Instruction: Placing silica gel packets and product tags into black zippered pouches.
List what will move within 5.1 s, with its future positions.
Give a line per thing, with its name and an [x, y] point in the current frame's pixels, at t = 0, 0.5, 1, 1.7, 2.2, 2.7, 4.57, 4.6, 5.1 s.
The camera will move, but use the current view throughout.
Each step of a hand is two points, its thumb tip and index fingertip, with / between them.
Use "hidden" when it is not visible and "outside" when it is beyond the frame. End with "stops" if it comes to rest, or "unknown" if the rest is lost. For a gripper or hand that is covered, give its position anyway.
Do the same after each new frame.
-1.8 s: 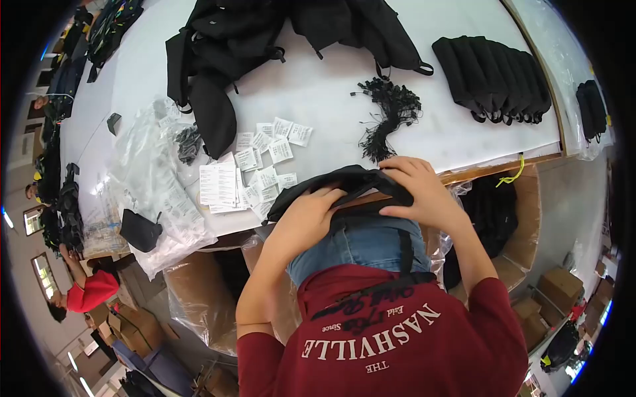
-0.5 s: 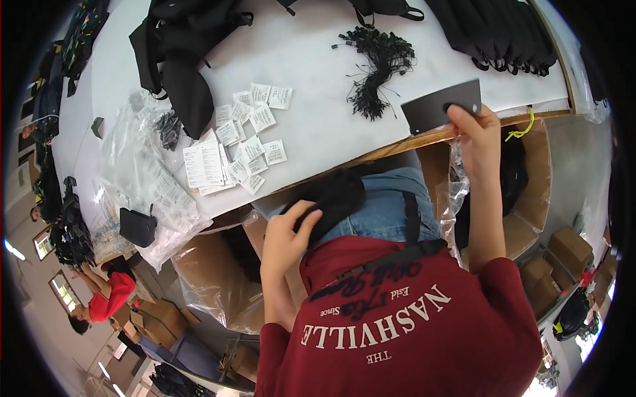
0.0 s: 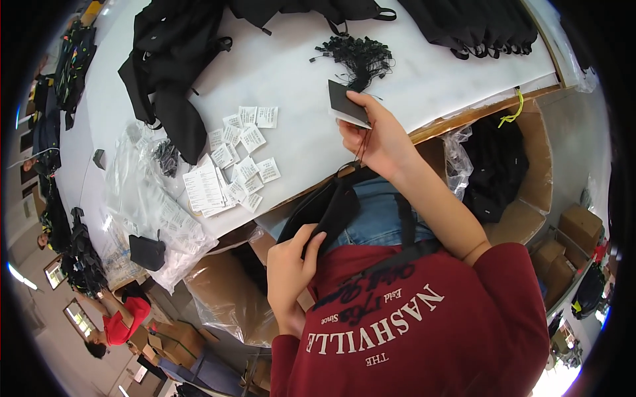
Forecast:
black zippered pouch: [326, 210] [325, 212] [325, 212] [292, 222] [290, 216] [219, 202] [214, 199] [213, 200] [247, 206]
black product tag with string: [348, 104] [369, 77] [309, 171] hidden hidden hidden hidden hidden hidden
white silica gel packet: [245, 169] [245, 169] [245, 169] [245, 169] [298, 186] hidden hidden hidden hidden
left hand: [322, 234]/[318, 230] [316, 233]/[311, 226] [321, 219]/[316, 206] [253, 177]/[236, 169] [280, 182]/[277, 177] [260, 207]/[266, 171] [244, 186]/[255, 173] [245, 187]/[254, 171] [303, 206]/[296, 163]
right hand: [352, 90]/[349, 111] [370, 65]/[378, 85] [329, 172]/[342, 169] [355, 213]/[373, 194] [348, 207]/[367, 194] [307, 204]/[310, 192] [301, 235]/[301, 226] [301, 237]/[302, 226] [304, 187]/[304, 180]

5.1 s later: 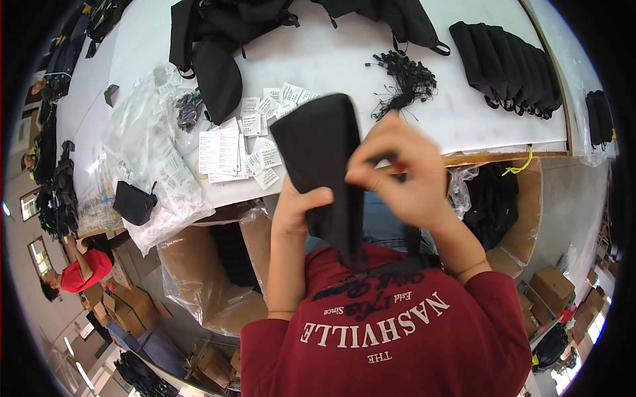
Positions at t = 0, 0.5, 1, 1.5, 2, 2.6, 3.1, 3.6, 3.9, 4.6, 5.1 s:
black zippered pouch: [326, 164] [285, 153] [309, 155] [335, 185] [411, 144] [573, 81] [546, 74] [548, 79] stops
black product tag: hidden hidden hidden hidden hidden hidden hidden hidden [205, 150] [353, 155] [355, 159]
left hand: [331, 193]/[330, 151] [277, 148]/[291, 157] [284, 163]/[309, 141] [301, 201]/[294, 174] [327, 185]/[311, 145] [221, 168]/[193, 158] [213, 160]/[194, 151] [231, 166]/[208, 156] [207, 165]/[203, 164] [350, 162]/[343, 152] [354, 160]/[353, 147]
right hand: [352, 171]/[356, 164] [335, 225]/[336, 218] [366, 180]/[332, 165] [401, 167]/[389, 149] [448, 154]/[439, 135] [573, 100]/[580, 100] [545, 86]/[543, 86] [550, 108]/[559, 110] [450, 111]/[454, 106] [462, 82]/[458, 82] [405, 127]/[401, 96]

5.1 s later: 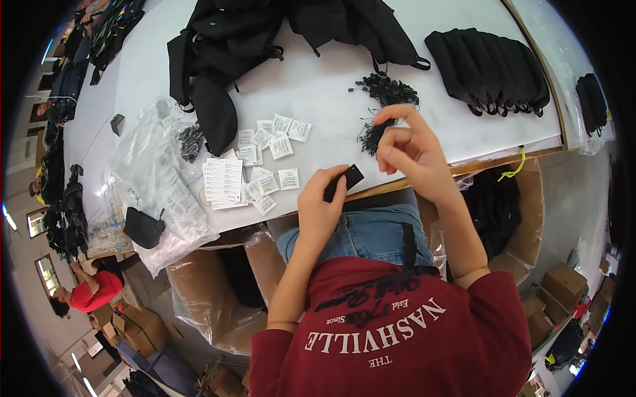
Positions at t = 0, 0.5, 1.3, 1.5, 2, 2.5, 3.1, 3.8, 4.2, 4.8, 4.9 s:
black product tag: [345, 182] [334, 198] [342, 227] [345, 233] [353, 185] [377, 177] [387, 187] [365, 190] [352, 193] [359, 193] [361, 194]
black zippered pouch: hidden hidden hidden hidden [217, 23] [221, 16] [312, 115] [301, 133] stops
black tag string: hidden [343, 170] [342, 195] [340, 192] [361, 148] [388, 160] [361, 168] [330, 177] [332, 178] [349, 181] [351, 182]
left hand: [344, 182]/[343, 170] [332, 191]/[327, 180] [335, 201]/[337, 191] [337, 194]/[337, 188] [350, 130]/[350, 129] [249, 29]/[240, 23] [346, 169]/[359, 146] [327, 190]/[323, 184] [313, 184]/[311, 183] [341, 187]/[340, 186] [343, 189]/[342, 188]
right hand: [382, 149]/[377, 120] [347, 186]/[337, 157] [346, 195]/[347, 193] [344, 198]/[345, 201] [368, 162]/[363, 164] [390, 167]/[388, 169] [390, 179]/[392, 180] [345, 185]/[344, 181] [363, 169]/[368, 162] [361, 177]/[358, 166] [360, 177]/[359, 167]

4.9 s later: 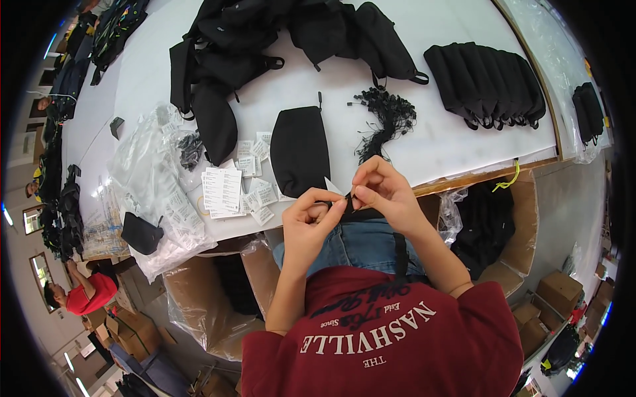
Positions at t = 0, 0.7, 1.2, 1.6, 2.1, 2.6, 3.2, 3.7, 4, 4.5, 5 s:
black product tag: [358, 208] [356, 210] [356, 211] [359, 223] [376, 227] [386, 241] hidden hidden hidden hidden [384, 205]
black zippered pouch: [300, 150] [300, 150] [300, 150] [306, 165] [308, 178] [319, 192] [338, 199] [335, 208] [331, 212] [344, 213] [320, 230]
right hand: [357, 191]/[356, 182] [349, 200]/[354, 190] [346, 202]/[353, 191] [359, 147]/[355, 148] [328, 172]/[329, 185] [320, 183]/[316, 189] [363, 206]/[367, 200] [363, 210]/[368, 205] [358, 210]/[361, 206] [332, 195]/[317, 185] [373, 226]/[361, 200]

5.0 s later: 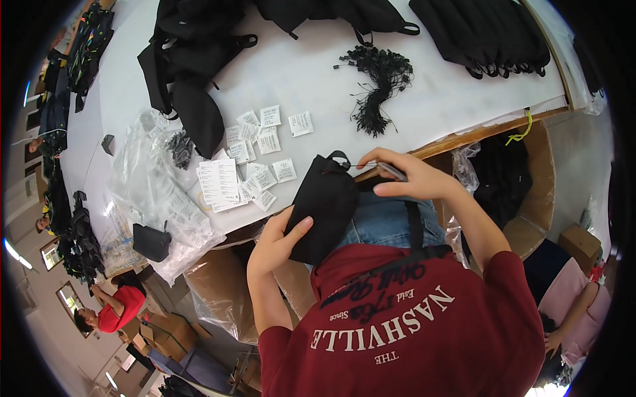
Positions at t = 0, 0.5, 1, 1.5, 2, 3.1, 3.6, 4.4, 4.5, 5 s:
black product tag: [391, 171] [426, 112] [360, 109] [366, 87] hidden hidden hidden hidden hidden hidden
black zippered pouch: [323, 208] [333, 225] [334, 230] [328, 220] [347, 202] [329, 187] [273, 184] [332, 173] [327, 173] [274, 183]
black tag string: [358, 166] [384, 160] [381, 159] [370, 142] hidden hidden hidden hidden hidden hidden
left hand: [312, 220]/[314, 210] [326, 241]/[328, 230] [320, 253]/[325, 241] [317, 241]/[305, 230] [338, 220]/[337, 204] [315, 184]/[298, 161] [292, 190]/[278, 171] [345, 176]/[332, 153] [336, 174]/[329, 150] [268, 179]/[279, 160]
right hand: [381, 196]/[364, 168] [429, 117]/[422, 118] [364, 100]/[365, 122] [367, 89]/[362, 87] [353, 198]/[367, 183] [374, 200]/[369, 187] [327, 203]/[319, 191] [346, 120]/[340, 115] [345, 130]/[340, 128] [320, 197]/[315, 195]

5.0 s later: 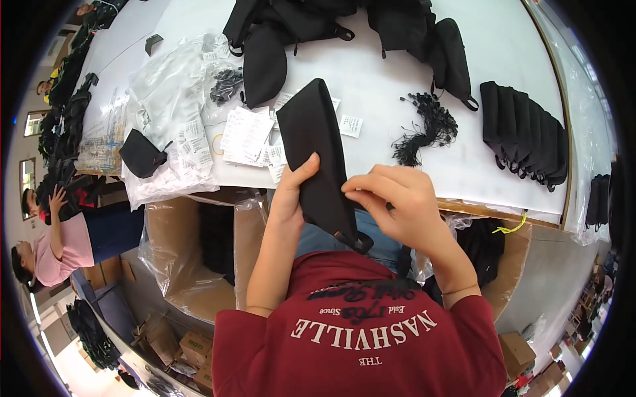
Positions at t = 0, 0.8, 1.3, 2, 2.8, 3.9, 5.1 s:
black zippered pouch: [318, 159] [301, 154] [343, 157] [356, 182] [367, 173] [370, 210] [564, 142]
left hand: [309, 154]/[321, 145] [289, 143]/[304, 140] [305, 168]/[258, 134] [308, 190]/[310, 166] [326, 178]/[334, 149] [335, 214]/[353, 191] [362, 178]/[367, 175]
right hand: [358, 191]/[358, 187] [353, 216]/[349, 206] [381, 187]/[364, 146] [408, 183]/[398, 159] [406, 181]/[410, 162] [405, 209]/[392, 190] [559, 155]/[564, 158]

